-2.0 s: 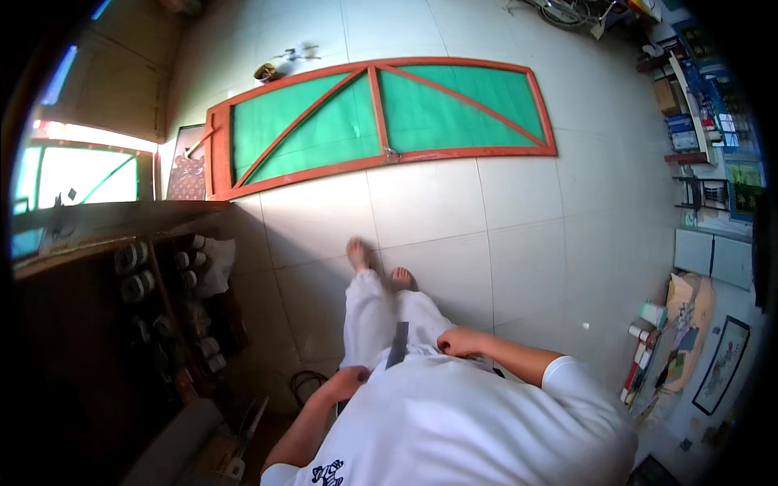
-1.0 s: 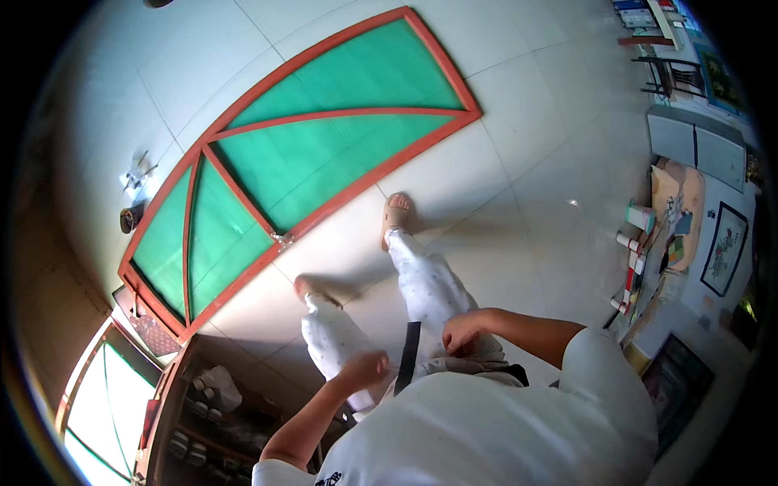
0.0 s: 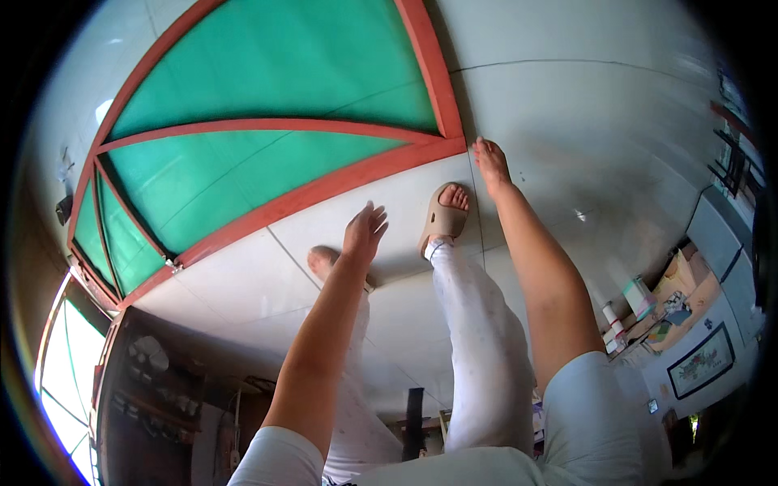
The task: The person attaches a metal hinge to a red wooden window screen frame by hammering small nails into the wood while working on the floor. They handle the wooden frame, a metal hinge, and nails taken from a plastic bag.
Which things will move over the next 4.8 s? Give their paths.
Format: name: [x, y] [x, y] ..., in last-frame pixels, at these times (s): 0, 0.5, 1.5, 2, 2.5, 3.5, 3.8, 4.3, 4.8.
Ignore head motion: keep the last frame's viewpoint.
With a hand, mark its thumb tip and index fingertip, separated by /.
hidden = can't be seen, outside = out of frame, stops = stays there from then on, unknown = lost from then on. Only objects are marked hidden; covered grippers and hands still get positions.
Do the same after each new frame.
red wooden frame with green screen: [152, 188] [205, 168] [219, 161] [220, 167] [170, 173] [146, 187] [147, 190] [153, 185] [153, 185]
left hand: [367, 205]/[374, 206] [371, 169]/[384, 170] [368, 167]/[382, 167] [368, 168]/[383, 169] [373, 167]/[385, 171] [380, 166]/[391, 173] [380, 163]/[392, 172] [356, 272]/[354, 265] [303, 312]/[312, 302]
right hand: [475, 141]/[474, 145] [466, 123]/[458, 125] [467, 127]/[458, 128] [458, 116]/[451, 118] [450, 125]/[462, 114] [440, 114]/[460, 104] [438, 109]/[462, 101] [442, 215]/[444, 204] [688, 228]/[682, 239]

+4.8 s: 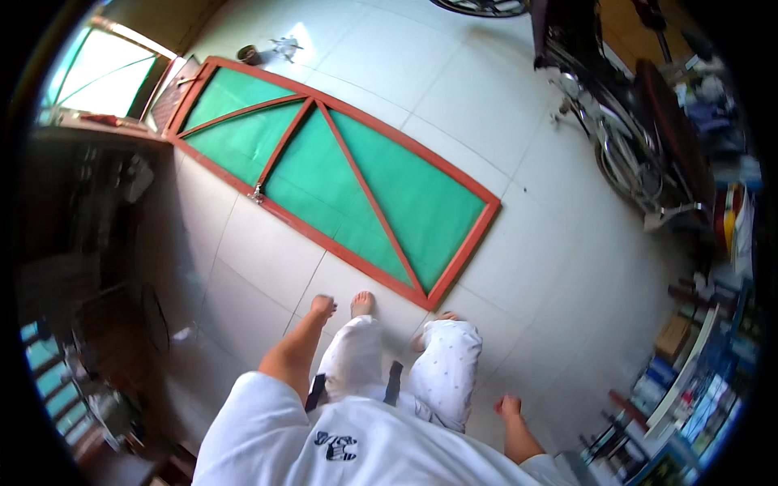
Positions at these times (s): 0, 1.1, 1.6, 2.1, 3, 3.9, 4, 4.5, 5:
flat metal T-shaped bracket: hidden hidden hidden hidden [231, 10] [280, 41] stops
left hand: [334, 299]/[337, 300] [396, 60]/[400, 67] [316, 69]/[320, 73] [288, 23]/[292, 21] outside [301, 38]/[303, 46] [302, 40]/[306, 46] [293, 36]/[293, 37] [297, 33]/[299, 34]
right hand: [507, 393]/[500, 397] [533, 55]/[531, 60] outside outside outside [288, 39]/[286, 41] [290, 37]/[289, 38] [287, 32]/[288, 32] [290, 31]/[293, 31]

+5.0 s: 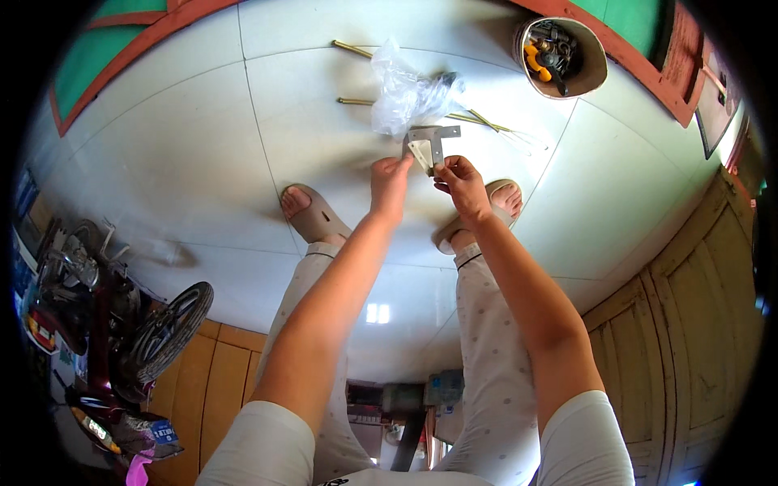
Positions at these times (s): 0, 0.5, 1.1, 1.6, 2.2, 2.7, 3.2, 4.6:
clear plastic bag of nails: [405, 92] [405, 92] [405, 92] [405, 92] [405, 101] [291, 106] [281, 94] [382, 120]
flat metal L-shaped bracket: [421, 153] [409, 146] [437, 173] [458, 91] [373, 118] [202, 77] [246, 105] outside
flat metal T-shaped bracket: [439, 139] [467, 137] stops
orange and black plastic tap: [537, 64] [537, 64] [537, 64] [576, 79] [537, 125] [543, 112] stops
pair of thin brass-colored springs: [462, 114] [462, 114] [462, 114] [462, 114] [462, 114] [433, 103] [444, 92] [455, 101]
left hand: [411, 160]/[413, 157] [405, 155]/[410, 152] [434, 174]/[429, 166] [480, 79]/[472, 84] [387, 110]/[374, 87] [254, 71]/[265, 78] [265, 106]/[250, 107] outside
right hand: [439, 165]/[438, 165] [466, 164]/[464, 161] [556, 84]/[560, 82] [589, 110]/[591, 105] [554, 141]/[551, 137] [497, 129]/[499, 119] [511, 135]/[515, 127] [703, 78]/[691, 67]

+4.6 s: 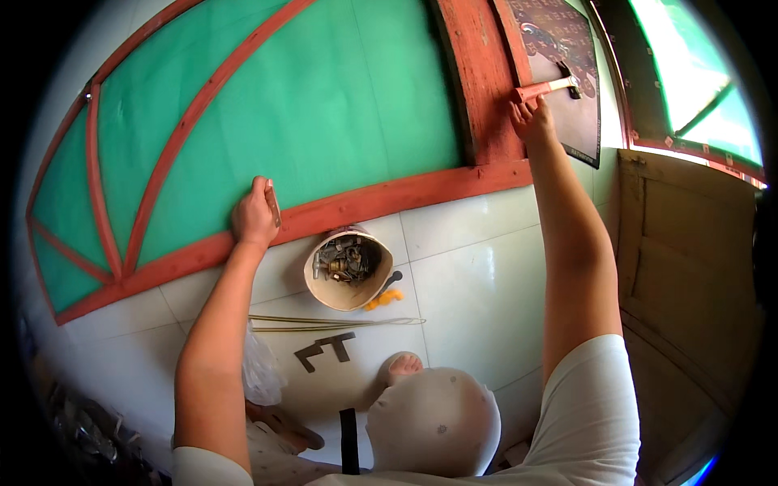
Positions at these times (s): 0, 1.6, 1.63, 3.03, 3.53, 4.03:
claw hammer with red grip: [547, 87] [472, 348] [474, 347] [299, 456] [345, 452] [338, 449]
clear plastic bag of nails: [261, 368] [270, 346] [268, 347] [233, 366] stops
flat metal L-shaped bracket: [272, 204] [237, 347] [228, 347] [223, 406] [311, 375] hidden
left hand: [270, 183]/[265, 190] [259, 355]/[260, 357] [253, 355]/[258, 358] [224, 399]/[231, 399] [316, 373]/[305, 370] [312, 349]/[305, 351]
right hand: [540, 97]/[526, 99] [479, 345]/[486, 350] [481, 345]/[487, 351] [332, 470]/[339, 469] [343, 462]/[349, 463] [340, 460]/[344, 462]

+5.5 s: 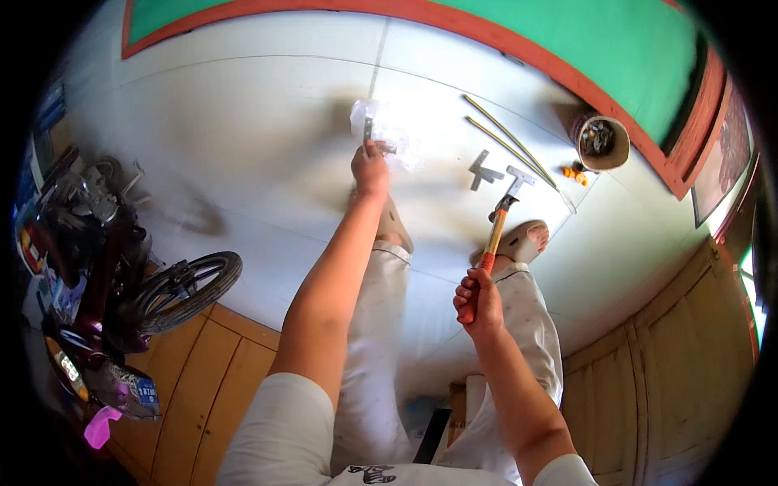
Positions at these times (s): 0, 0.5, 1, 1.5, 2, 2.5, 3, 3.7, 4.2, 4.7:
claw hammer with red grip: [489, 252] [388, 288] [132, 44] hidden hidden hidden hidden hidden hidden hidden
clear plastic bag of nails: [387, 136] [232, 196] [102, 192] [59, 170] hidden hidden hidden hidden hidden hidden
flat metal L-shaped bracket: [368, 136] [191, 251] [92, 229] [55, 206] hidden hidden hidden hidden hidden hidden
flat metal L-shaped bracket: [376, 141] [192, 223] [88, 209] [53, 191] hidden hidden hidden hidden hidden hidden
left hand: [374, 141]/[382, 146] [189, 227]/[206, 222] [87, 220]/[96, 211] [52, 193]/[57, 183] unknown
right hand: [471, 272]/[473, 278] [426, 304]/[427, 323] [168, 48]/[167, 89] unknown

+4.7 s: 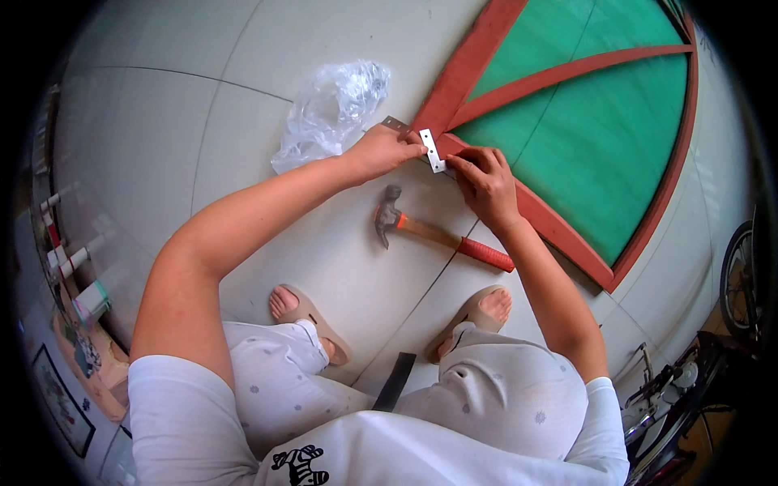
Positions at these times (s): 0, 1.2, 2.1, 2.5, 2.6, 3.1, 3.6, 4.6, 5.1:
flat metal L-shaped bracket: [396, 126] [404, 152] [397, 189] [414, 136] [399, 121] [410, 126] [407, 133] [413, 143] [410, 145]
flat metal L-shaped bracket: [433, 152] [432, 134] [444, 162] [456, 153] [443, 151] [431, 143] stops
left hand: [426, 146]/[418, 154] [417, 148]/[430, 130] [422, 160]/[443, 159] [446, 163]/[438, 165] [436, 147]/[428, 152] [426, 133]/[411, 129] [425, 136]/[431, 117] [421, 136]/[439, 119] [422, 138]/[439, 120]
right hand: [463, 170]/[453, 158] [452, 160]/[449, 151] [468, 166]/[467, 157] [461, 151]/[464, 133] [463, 148]/[467, 132] [448, 166]/[448, 157] [454, 168]/[449, 155] [446, 193]/[446, 155] [446, 193]/[442, 156]

